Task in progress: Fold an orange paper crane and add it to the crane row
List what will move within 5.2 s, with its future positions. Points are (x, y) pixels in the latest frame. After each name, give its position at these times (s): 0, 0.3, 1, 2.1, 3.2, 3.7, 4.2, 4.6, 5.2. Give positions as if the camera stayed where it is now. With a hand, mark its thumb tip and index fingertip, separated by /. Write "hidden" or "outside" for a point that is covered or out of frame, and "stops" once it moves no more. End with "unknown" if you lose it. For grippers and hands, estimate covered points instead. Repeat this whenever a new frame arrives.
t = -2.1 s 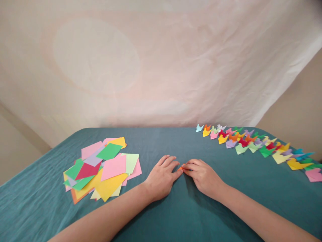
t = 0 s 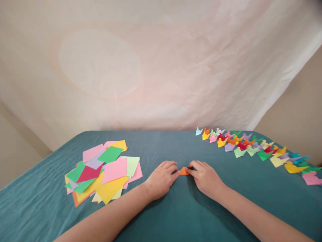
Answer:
folded orange origami paper: (184, 171) (184, 172) (183, 171) (180, 167) (182, 167) (181, 168) (178, 165) (180, 169) (180, 163)
left hand: (175, 178)/(182, 174) (173, 178)/(181, 176) (179, 177)/(182, 171) (179, 161)/(178, 165) (181, 166)/(182, 168) (179, 165)/(181, 167) (176, 160)/(176, 163) (180, 164)/(179, 169) (178, 162)/(180, 161)
right hand: (193, 172)/(186, 172) (195, 171)/(185, 168) (188, 173)/(187, 170) (181, 167)/(182, 173) (184, 169)/(184, 168) (187, 170)/(183, 167) (183, 165)/(183, 168) (183, 166)/(183, 170) (185, 161)/(185, 165)

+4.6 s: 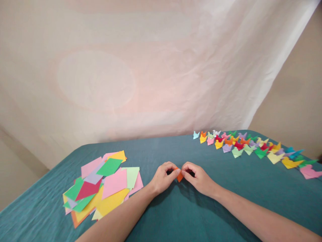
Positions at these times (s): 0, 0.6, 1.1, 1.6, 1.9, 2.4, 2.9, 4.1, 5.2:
left hand: (179, 170)/(179, 176) (177, 168)/(179, 167) (175, 169)/(179, 166) (176, 173)/(182, 170) (177, 174)/(184, 172) (178, 174)/(184, 171) (178, 174)/(184, 172) (179, 177)/(182, 171) (177, 174)/(180, 166)
right hand: (183, 172)/(183, 176) (185, 167)/(185, 170) (184, 171)/(183, 172) (186, 171)/(182, 172) (186, 170)/(182, 170) (192, 174)/(185, 174) (190, 176)/(185, 175) (189, 176)/(181, 175) (189, 175)/(179, 172)

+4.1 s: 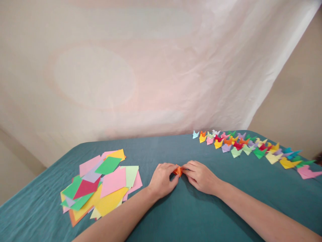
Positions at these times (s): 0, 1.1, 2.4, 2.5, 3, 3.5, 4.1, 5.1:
left hand: (178, 176)/(182, 170) (176, 174)/(179, 166) (179, 176)/(179, 176) (180, 177)/(179, 176) (181, 176)/(179, 175) (180, 174)/(180, 173) (180, 174)/(180, 171) (179, 174)/(180, 169)
right hand: (188, 175)/(180, 174) (189, 175)/(178, 171) (190, 175)/(181, 174) (191, 174)/(182, 175) (187, 167)/(183, 166) (185, 167)/(182, 168) (184, 167)/(181, 167) (183, 167)/(179, 167)

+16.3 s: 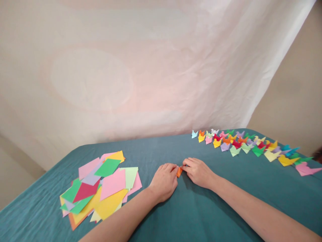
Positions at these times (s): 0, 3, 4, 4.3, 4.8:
left hand: (176, 177)/(181, 170) (176, 184)/(182, 177) (176, 185)/(181, 179) (175, 187)/(182, 180) (175, 188)/(182, 180)
right hand: (186, 170)/(181, 171) (191, 158)/(185, 155) (186, 173)/(178, 170) (187, 173)/(178, 170) (186, 176)/(178, 178)

